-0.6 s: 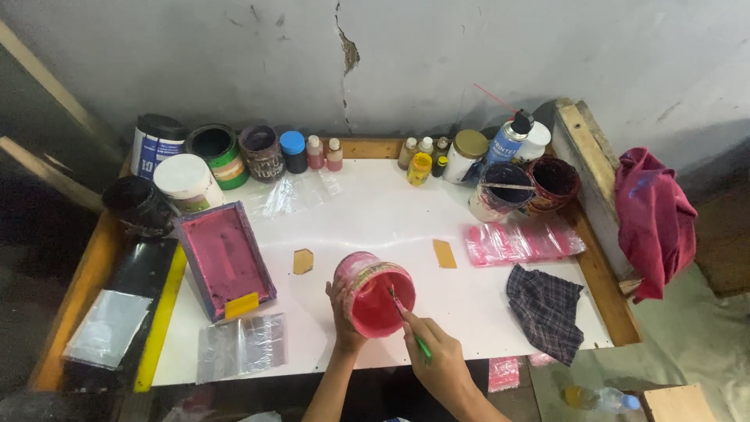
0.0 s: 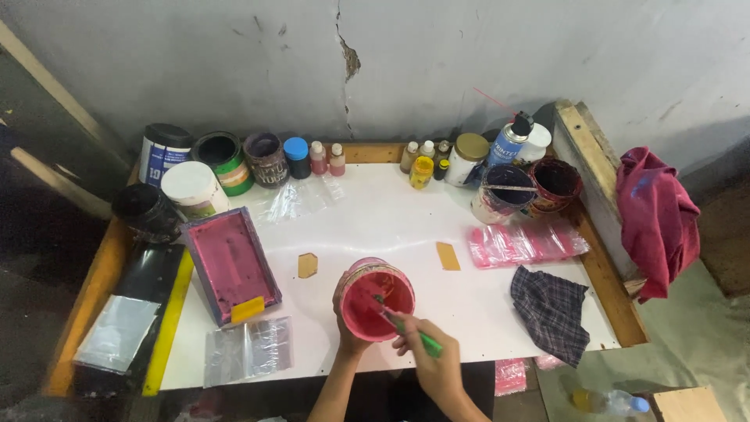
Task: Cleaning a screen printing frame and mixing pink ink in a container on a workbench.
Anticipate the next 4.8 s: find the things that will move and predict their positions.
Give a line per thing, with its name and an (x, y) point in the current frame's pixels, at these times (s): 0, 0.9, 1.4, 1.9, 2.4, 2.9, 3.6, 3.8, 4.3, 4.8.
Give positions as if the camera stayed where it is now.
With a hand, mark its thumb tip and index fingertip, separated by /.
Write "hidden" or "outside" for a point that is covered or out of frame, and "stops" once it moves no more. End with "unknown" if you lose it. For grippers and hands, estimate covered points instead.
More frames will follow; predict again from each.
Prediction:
green-handled spatula: (404, 326) (398, 315) (398, 334) (409, 329) (435, 312) (427, 316) (391, 326) (389, 314) (378, 311) (381, 316)
left hand: (388, 313)/(348, 282) (404, 320)/(364, 276) (401, 318)/(362, 282) (400, 315)/(359, 283) (401, 308)/(360, 286) (407, 318)/(359, 279) (398, 313)/(354, 275) (397, 316)/(352, 274) (390, 305)/(352, 275) (395, 313)/(352, 276)
right hand: (406, 330)/(395, 315) (413, 335)/(394, 309) (394, 351)/(385, 328) (409, 342)/(399, 318) (434, 325)/(422, 302) (426, 328)/(419, 305) (388, 340)/(381, 315) (386, 327)/(382, 304) (379, 328)/(372, 300) (401, 330)/(375, 311)

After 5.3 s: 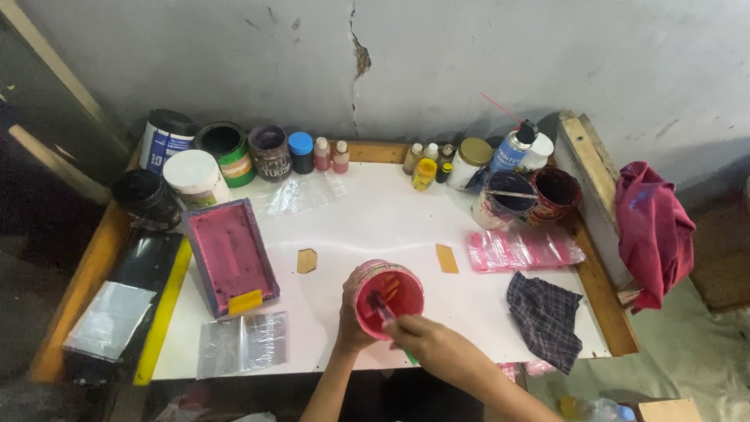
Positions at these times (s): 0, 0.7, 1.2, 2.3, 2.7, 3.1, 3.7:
pink ink container: (387, 300) (382, 294) (386, 296) (375, 291) (379, 295) (374, 283) (385, 213)
green-handled spatula: (393, 327) (404, 317) (408, 317) (419, 322) (419, 326) (406, 302) (413, 211)
left hand: (403, 320)/(375, 276) (398, 322)/(355, 273) (402, 316)/(363, 278) (396, 319)/(351, 272) (404, 321)/(359, 276) (398, 309)/(353, 265) (409, 235)/(372, 198)
right hand: (400, 345)/(387, 327) (417, 336)/(398, 314) (413, 334)/(403, 310) (433, 329)/(418, 317) (423, 335)/(414, 323) (403, 324)/(438, 268) (522, 318)/(535, 318)

